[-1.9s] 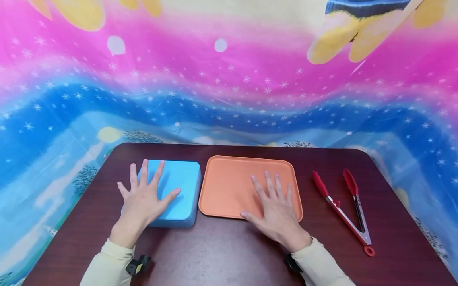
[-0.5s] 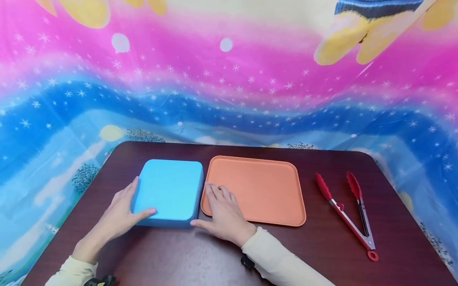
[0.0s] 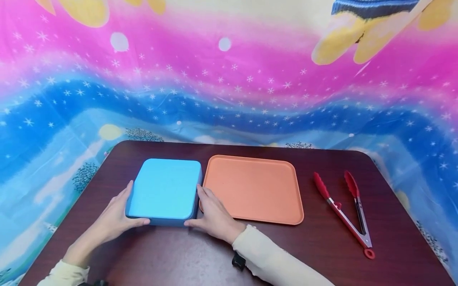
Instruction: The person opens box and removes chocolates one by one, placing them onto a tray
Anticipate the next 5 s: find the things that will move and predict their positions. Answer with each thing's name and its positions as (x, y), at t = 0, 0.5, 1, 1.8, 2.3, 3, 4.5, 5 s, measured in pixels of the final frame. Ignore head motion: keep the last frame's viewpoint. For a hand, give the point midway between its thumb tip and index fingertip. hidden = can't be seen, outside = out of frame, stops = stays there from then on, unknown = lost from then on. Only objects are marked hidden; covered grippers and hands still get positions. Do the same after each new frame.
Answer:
blue square box lid: (165, 188) (164, 188) (164, 188) (164, 186) (162, 183) (166, 177) (155, 182) (147, 193)
left hand: (142, 199) (141, 200) (140, 201) (141, 199) (140, 196) (143, 190) (121, 184) (113, 187)
right hand: (192, 202) (191, 202) (189, 202) (189, 197) (189, 194) (195, 185) (191, 185) (183, 199)

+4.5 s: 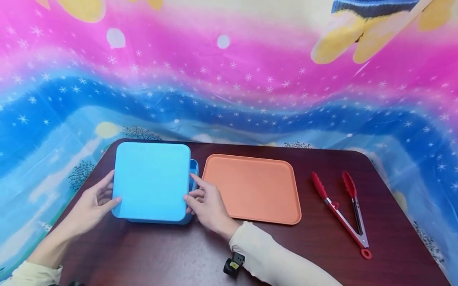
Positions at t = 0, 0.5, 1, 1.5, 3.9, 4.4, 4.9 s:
blue square box lid: (152, 181) (143, 192) (127, 212) (110, 234) (115, 252) stops
left hand: (118, 183) (109, 186) (93, 200) (83, 218) (80, 231) (90, 204) (105, 183)
right hand: (188, 185) (180, 198) (165, 218) (149, 248) (154, 258) (176, 252) (195, 242)

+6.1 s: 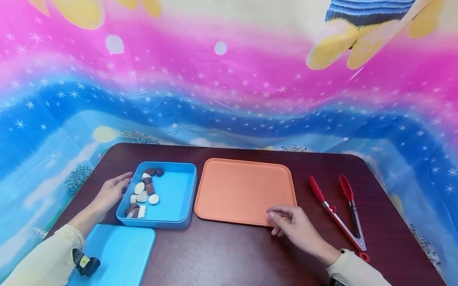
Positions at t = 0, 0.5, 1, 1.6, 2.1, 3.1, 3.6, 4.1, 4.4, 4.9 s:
red and steel tongs: (344, 216) (344, 216) (344, 216) (342, 214) (344, 214) (350, 201) (336, 197) (313, 195) (296, 197) (271, 194)
right hand: (271, 214) (302, 201) (333, 197) (351, 212) (349, 212) (354, 207) (340, 204) (316, 203) (299, 202) (276, 200)

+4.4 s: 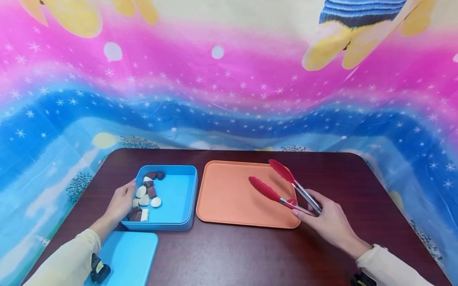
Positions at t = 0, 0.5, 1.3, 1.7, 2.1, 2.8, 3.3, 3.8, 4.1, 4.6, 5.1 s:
red and steel tongs: (295, 197) (272, 196) (245, 199) (230, 198) (218, 200) (202, 196) (193, 197) (188, 201) (186, 203) (186, 201) (188, 199)
right hand: (300, 201) (277, 200) (252, 201) (238, 200) (225, 204) (208, 202) (198, 201) (194, 208) (192, 209) (191, 205) (195, 206)

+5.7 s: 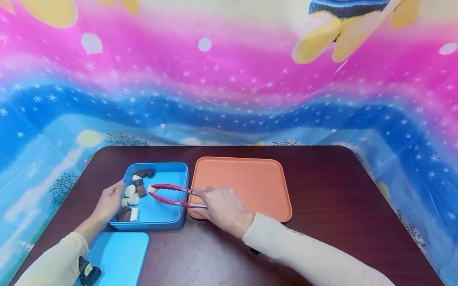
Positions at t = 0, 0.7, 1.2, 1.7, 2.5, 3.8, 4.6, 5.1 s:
red and steel tongs: (186, 198) (199, 190) (209, 188) (224, 184) (236, 179) (240, 176) (236, 174) (220, 177)
round white chocolate: (152, 189) (165, 177) (176, 173) (192, 169) (207, 165) stops
right hand: (195, 204) (208, 196) (219, 195) (234, 191) (244, 186) (248, 181) (243, 178) (227, 184)

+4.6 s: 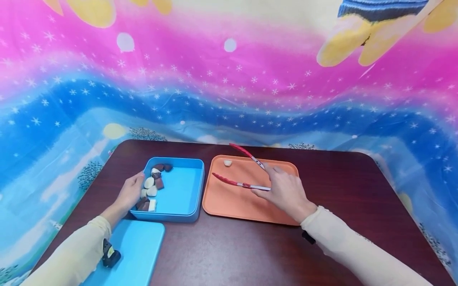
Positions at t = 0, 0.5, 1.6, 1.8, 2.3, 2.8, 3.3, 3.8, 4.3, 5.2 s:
red and steel tongs: (252, 174) (237, 176) (206, 191) (201, 192) (197, 194) (190, 196) (183, 201) (183, 202) (185, 200) (199, 196)
rectangular white chocolate: (152, 205) (152, 205) (152, 205) (152, 205) (152, 205) (152, 205) (152, 205) (153, 202) (154, 198) (165, 187)
right hand: (259, 179) (243, 182) (213, 196) (208, 196) (203, 197) (197, 198) (192, 204) (194, 208) (194, 206) (209, 203)

